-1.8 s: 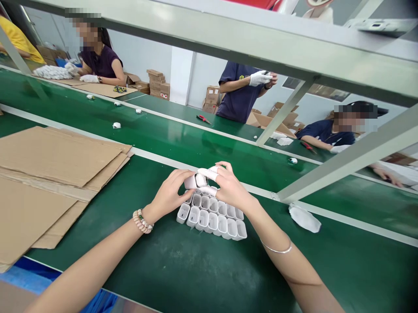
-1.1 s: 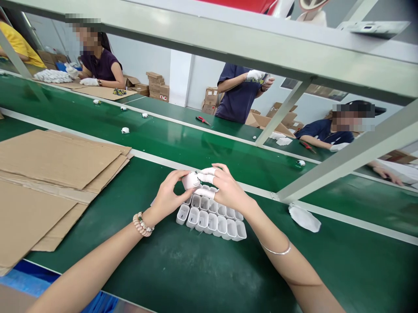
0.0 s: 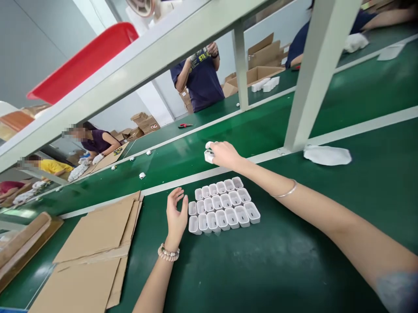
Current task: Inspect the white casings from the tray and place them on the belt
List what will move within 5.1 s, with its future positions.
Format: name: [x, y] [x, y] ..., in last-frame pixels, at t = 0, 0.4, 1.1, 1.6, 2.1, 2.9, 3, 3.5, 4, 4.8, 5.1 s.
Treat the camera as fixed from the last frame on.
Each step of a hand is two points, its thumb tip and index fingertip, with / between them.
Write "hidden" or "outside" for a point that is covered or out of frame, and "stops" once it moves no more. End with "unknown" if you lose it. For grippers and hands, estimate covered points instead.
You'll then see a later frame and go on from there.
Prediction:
white plastic casing: [209, 156] [229, 149] [263, 147] stops
white plastic casing: [193, 208] [193, 208] [193, 208] [193, 208] [193, 208] [193, 208] [193, 208] [186, 206] [186, 199] [181, 195] [182, 199]
white-capped circuit insert: [142, 176] [142, 176] [142, 176] [142, 176] [142, 176] [142, 176] [142, 176] [142, 176] [142, 176] [204, 148] [217, 167]
left hand: [185, 197]/[179, 189] [187, 196]/[187, 193] [184, 197]/[195, 200] [185, 196]/[196, 197] [185, 195]/[197, 198] [179, 194]/[191, 203] [174, 195]/[189, 205] [176, 197]/[188, 203] [188, 203]/[188, 195] [185, 200]/[182, 191] [186, 204]/[178, 194]
right hand: [213, 155]/[210, 150] [231, 150]/[230, 147] [221, 176]/[217, 160] [241, 195]/[239, 174] [244, 192]/[240, 177] [244, 187]/[250, 194] [244, 188]/[251, 195] [252, 187]/[254, 188] [192, 171]/[186, 165] [183, 167]/[186, 161] [197, 188]/[188, 178]

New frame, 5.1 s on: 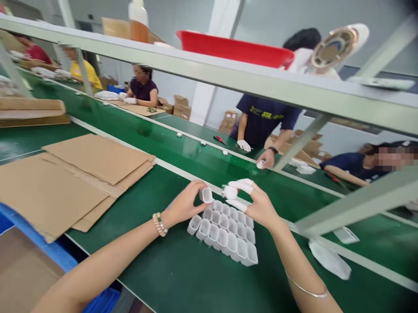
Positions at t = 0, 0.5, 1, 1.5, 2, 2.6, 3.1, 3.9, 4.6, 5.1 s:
white plastic casing: [206, 196] [219, 200] [217, 200] [209, 201] [207, 201] [236, 196] [256, 197] [393, 243] stops
white-capped circuit insert: [230, 192] [223, 202] [221, 203] [219, 199] [214, 197] hidden hidden hidden hidden hidden
left hand: [209, 202]/[210, 189] [212, 210]/[219, 192] [213, 212]/[218, 193] [215, 214]/[214, 192] [217, 212]/[212, 190] [217, 215]/[216, 191] [202, 194]/[204, 188] [197, 196]/[203, 194] [194, 203]/[199, 209] [184, 234]/[201, 218]
right hand: [230, 199]/[229, 186] [225, 211]/[220, 191] [223, 210]/[220, 197] [223, 205]/[223, 188] [217, 213]/[220, 212] [233, 195]/[230, 190] [253, 198]/[255, 196] [267, 231]/[264, 233] [259, 231]/[255, 225] [258, 232]/[255, 225]

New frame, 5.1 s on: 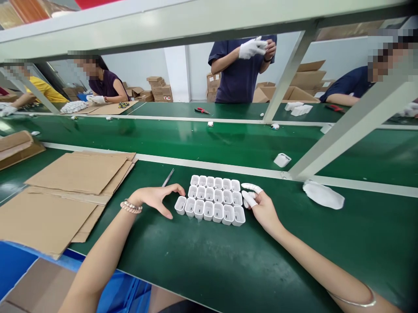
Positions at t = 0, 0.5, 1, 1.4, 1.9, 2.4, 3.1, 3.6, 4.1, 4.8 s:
white plastic casing: [180, 205] [178, 184] [176, 181] [176, 182] [182, 180] [184, 182] [178, 181] [179, 180] [176, 177] [181, 178]
left hand: [170, 217]/[185, 197] [179, 191]/[180, 179] [178, 187]/[177, 176] [178, 188]/[177, 177] [177, 185]/[176, 177] [183, 189]/[182, 178] [180, 188]/[182, 174] [183, 187]/[183, 169] [181, 179]/[178, 171] [182, 181]/[179, 170]

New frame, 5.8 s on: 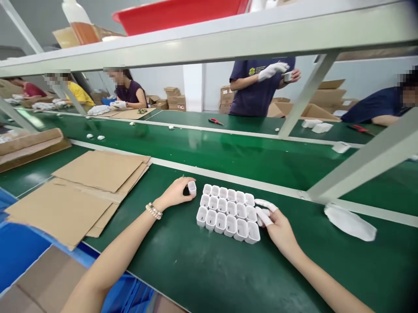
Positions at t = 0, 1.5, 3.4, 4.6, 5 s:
white plastic casing: [191, 187] [186, 182] [188, 179] stops
left hand: [193, 195]/[196, 182] [187, 187]/[184, 176] [193, 185]/[189, 173] [195, 187]/[190, 176] [193, 184]/[188, 173]

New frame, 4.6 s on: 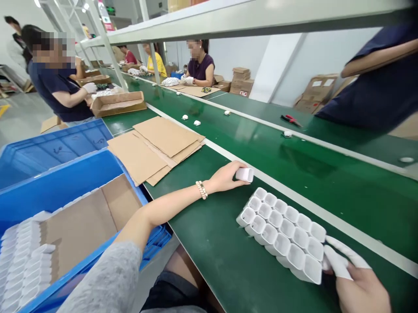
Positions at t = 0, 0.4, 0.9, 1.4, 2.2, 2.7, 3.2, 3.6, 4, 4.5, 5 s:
white plastic casing: [245, 175] [246, 173] [247, 173] [245, 172] [238, 176] [246, 184] [248, 185] [248, 183] [253, 177] [260, 191] [258, 193]
white-capped circuit insert: [197, 123] [197, 123] [197, 123] [197, 123] [197, 123] [197, 123] [197, 123] [226, 133] hidden [319, 188] [309, 186]
left hand: [250, 184]/[248, 170] [250, 180]/[249, 167] [252, 181]/[249, 167] [247, 163]/[244, 172] [244, 182]/[242, 168] [248, 190]/[253, 177] [247, 190]/[255, 179] [249, 189]/[255, 177] [257, 185]/[256, 169] [261, 198]/[273, 185] [262, 200]/[277, 188]
right hand: [326, 256]/[322, 245] [325, 247]/[325, 237] [328, 247]/[325, 237] [328, 247]/[325, 237] [329, 247]/[325, 237] [315, 208]/[313, 195] [231, 143]/[231, 138] [234, 143]/[236, 140] [276, 181]/[280, 160] [283, 208]/[290, 181] [283, 205]/[283, 197]

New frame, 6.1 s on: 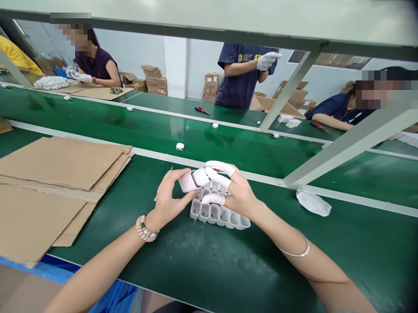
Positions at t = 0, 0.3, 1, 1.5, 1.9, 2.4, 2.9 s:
white plastic casing: [189, 182] [191, 184] [249, 161] [248, 154] [248, 154] [269, 163] [269, 163]
white plastic casing: [199, 182] [199, 182] [199, 182] [199, 181] [196, 181] [193, 180] [191, 180]
white-capped circuit insert: [180, 146] [180, 146] [180, 146] [180, 146] [180, 146] [180, 146] [239, 159]
left hand: [197, 191]/[190, 172] [198, 193]/[190, 174] [195, 185]/[193, 169] [192, 188]/[201, 184] [194, 188]/[196, 187] [193, 187]/[194, 187] [193, 186]/[193, 172]
right hand: [204, 201]/[205, 171] [198, 209]/[193, 180] [227, 154]/[228, 157] [240, 154]/[242, 149] [232, 161]/[232, 151] [219, 161]/[222, 149] [222, 161]/[225, 155]

